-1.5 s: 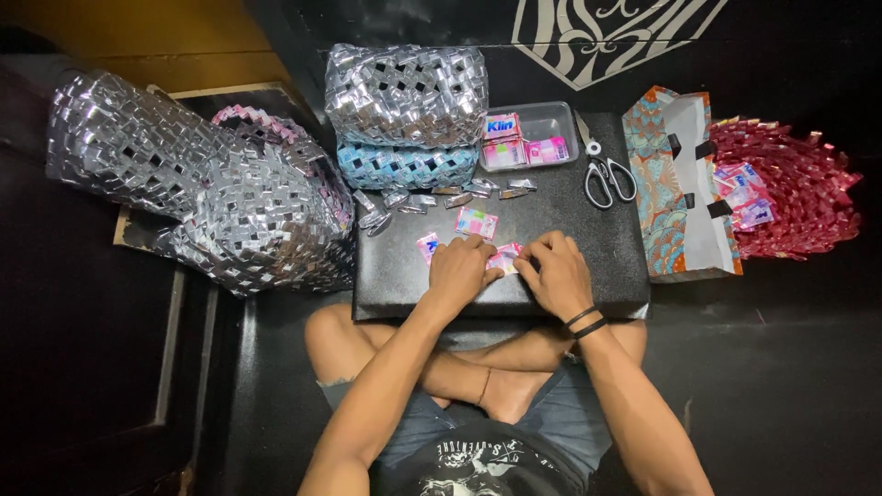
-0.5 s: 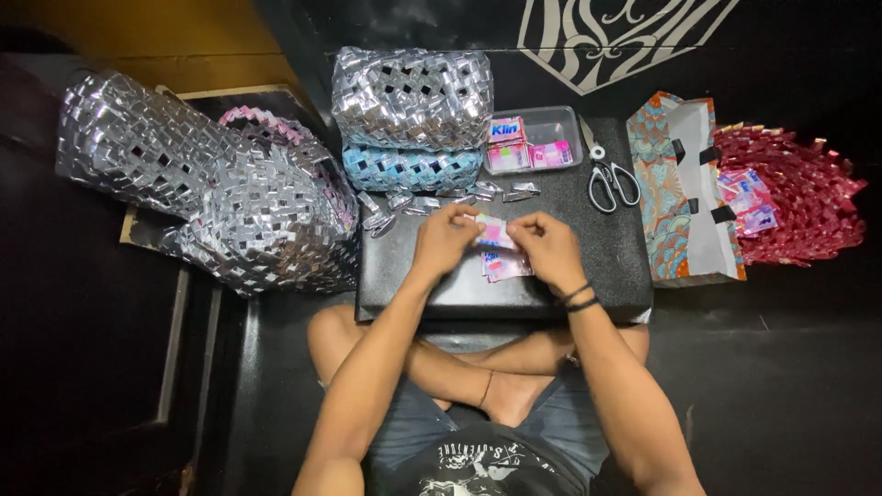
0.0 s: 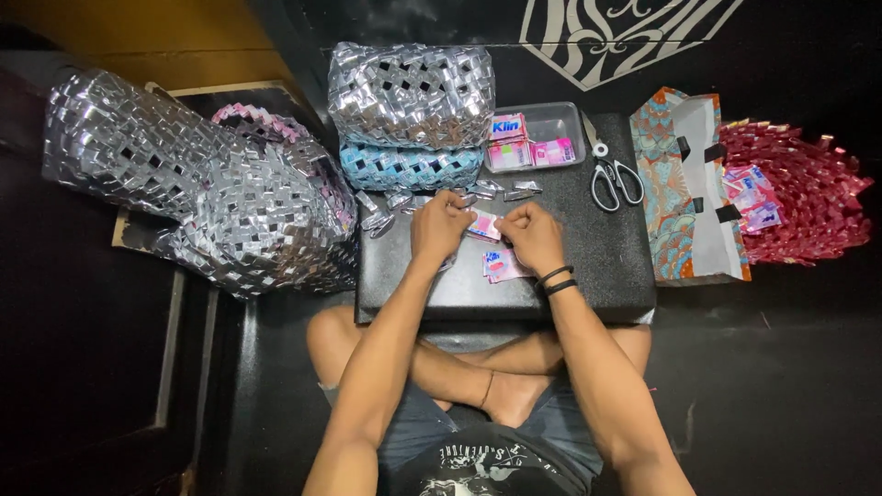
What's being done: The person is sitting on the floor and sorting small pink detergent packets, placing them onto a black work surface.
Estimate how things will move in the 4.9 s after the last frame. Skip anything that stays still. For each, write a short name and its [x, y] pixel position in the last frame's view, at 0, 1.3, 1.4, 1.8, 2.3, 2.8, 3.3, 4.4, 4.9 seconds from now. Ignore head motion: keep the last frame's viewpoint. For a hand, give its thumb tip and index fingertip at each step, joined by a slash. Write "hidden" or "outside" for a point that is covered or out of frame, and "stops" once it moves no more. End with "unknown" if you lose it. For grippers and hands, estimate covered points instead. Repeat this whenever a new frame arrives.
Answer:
pink detergent packet: [504, 265] [504, 265] [504, 265] [513, 262] [515, 263] [513, 266] [505, 262] [487, 217] [483, 220]
left hand: [471, 219]/[462, 210] [470, 221]/[460, 212] [471, 222]/[459, 213] [506, 279]/[499, 253] [507, 277]/[504, 254] [504, 278]/[500, 257] [504, 279]/[499, 249] [474, 218]/[467, 214] [460, 224]/[461, 228]
right hand: [499, 228]/[508, 225] [499, 232]/[509, 228] [504, 227]/[513, 226] [520, 276]/[525, 247] [521, 278]/[524, 246] [522, 261]/[527, 258] [519, 265]/[519, 262] [507, 220]/[506, 221] [500, 226]/[507, 231]

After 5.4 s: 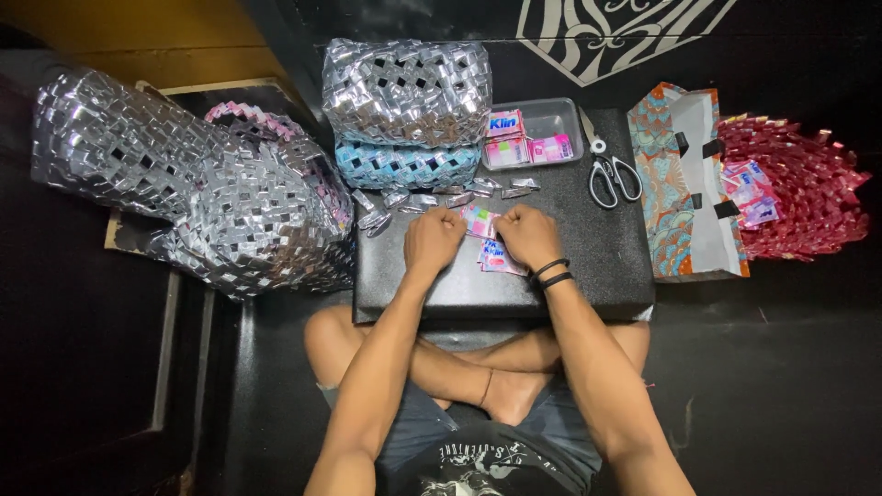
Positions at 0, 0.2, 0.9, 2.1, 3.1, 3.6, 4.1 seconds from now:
pink detergent packet: [500, 256] [500, 256] [507, 256] [512, 264] [503, 257] [485, 218] [481, 221]
left hand: [460, 226]/[458, 231] [463, 229]/[456, 233] [494, 257]/[489, 247] [508, 283]/[502, 254] [494, 267]/[501, 242] [474, 217]/[464, 207] [470, 219]/[458, 211]
right hand: [497, 228]/[505, 233] [498, 228]/[507, 235] [525, 251]/[525, 240] [530, 271]/[530, 270] [519, 249]/[514, 239] [500, 222]/[507, 226] [500, 228]/[506, 237]

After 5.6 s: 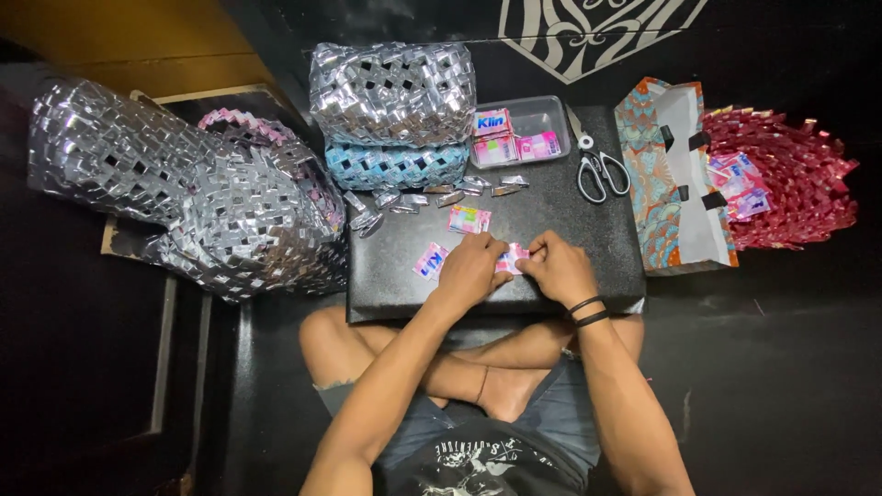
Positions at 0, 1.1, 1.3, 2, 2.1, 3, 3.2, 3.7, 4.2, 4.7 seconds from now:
pink detergent packet: [511, 258] [510, 259] [510, 263] [509, 271] [511, 266] [477, 212] [468, 212] stops
left hand: [507, 277]/[503, 249] [512, 276]/[506, 252] [505, 263]/[502, 259] [503, 259]/[500, 259] [500, 261]/[499, 258] [467, 213]/[470, 208] [459, 213]/[452, 207] [451, 215]/[451, 216] stops
right hand: [522, 268]/[535, 257] [522, 267]/[529, 267] [526, 263]/[534, 264] [528, 268]/[534, 265] [536, 261]/[543, 259] [490, 211]/[493, 211] [486, 213]/[489, 215] [489, 218]/[490, 221] stops

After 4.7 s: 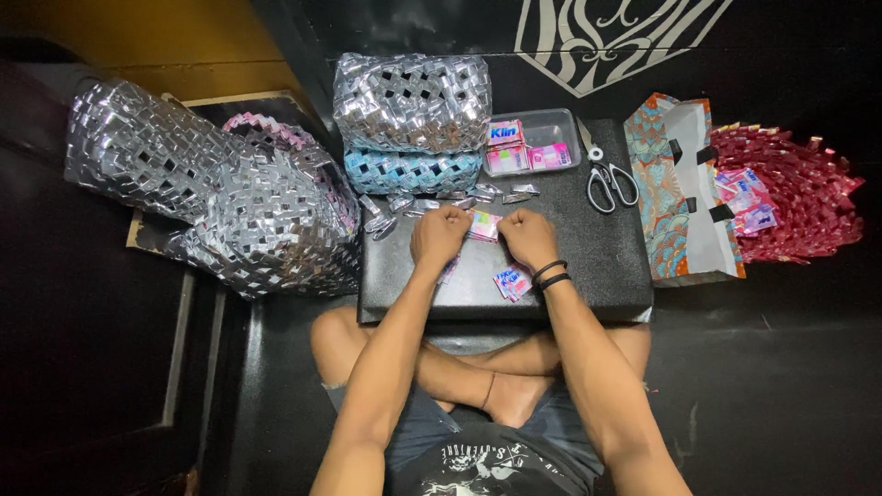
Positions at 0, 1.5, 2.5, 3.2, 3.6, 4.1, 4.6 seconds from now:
pink detergent packet: [514, 282] [522, 277] [520, 267] [488, 224] stops
left hand: [468, 222]/[465, 221] [518, 297]/[511, 273] [534, 263]/[526, 253] [480, 222]/[469, 212] [475, 221]/[466, 214] stops
right hand: [502, 227]/[505, 232] [537, 280]/[547, 264] [532, 259]/[532, 259] [503, 225]/[505, 228] [504, 229]/[506, 232] stops

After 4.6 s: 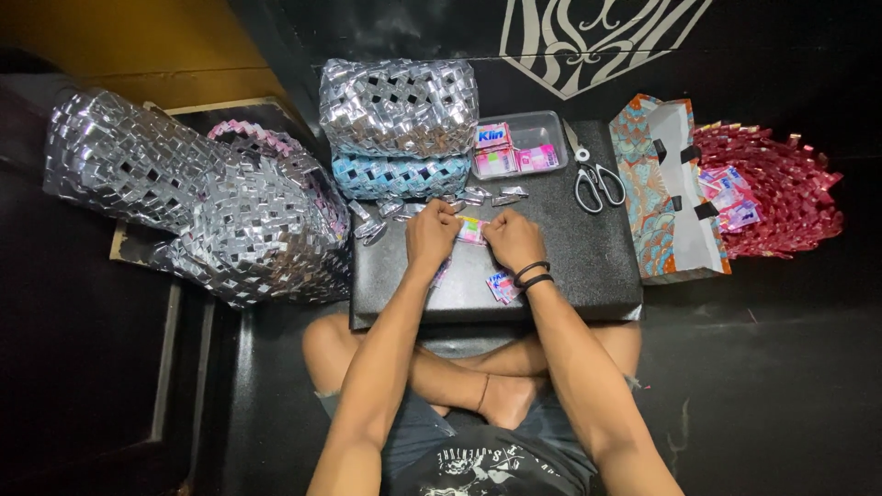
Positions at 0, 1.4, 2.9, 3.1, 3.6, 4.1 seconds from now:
pink detergent packet: [503, 287] [516, 279] [519, 264] [498, 252] [482, 220] [476, 221]
left hand: [458, 223]/[452, 218] [513, 299]/[502, 272] [534, 293]/[521, 258] [500, 257]/[496, 244] [465, 225]/[467, 225] [457, 226]/[454, 227]
right hand: [487, 232]/[495, 237] [523, 285]/[532, 264] [529, 260]/[531, 258] [526, 243]/[508, 240] [500, 221]/[502, 228] [491, 229]/[495, 235]

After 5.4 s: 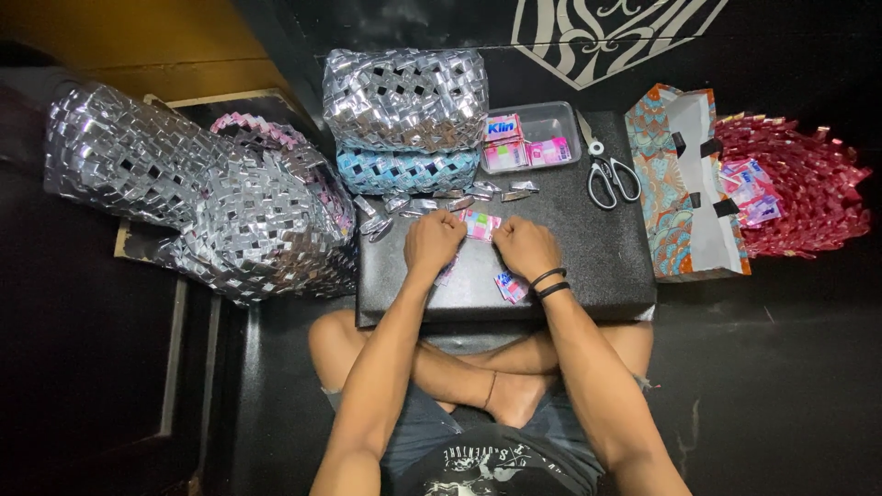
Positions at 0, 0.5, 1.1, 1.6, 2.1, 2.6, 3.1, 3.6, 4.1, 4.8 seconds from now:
pink detergent packet: [511, 287] [511, 287] [515, 283] [514, 281] [514, 280] [516, 264] [490, 227] [483, 221] stops
left hand: [464, 229]/[456, 233] [490, 272]/[488, 255] [511, 299]/[501, 276] [510, 298]/[500, 276] [508, 298]/[500, 276] [517, 275]/[515, 245] [476, 227]/[474, 220] [467, 223]/[466, 222] [468, 225]/[460, 220] [466, 222]/[456, 218]
right hand: [499, 237]/[507, 247] [534, 264]/[543, 259] [528, 283]/[536, 266] [530, 278]/[532, 264] [530, 277]/[533, 273] [519, 267]/[517, 252] [507, 228]/[510, 224] [504, 218]/[505, 219] stops

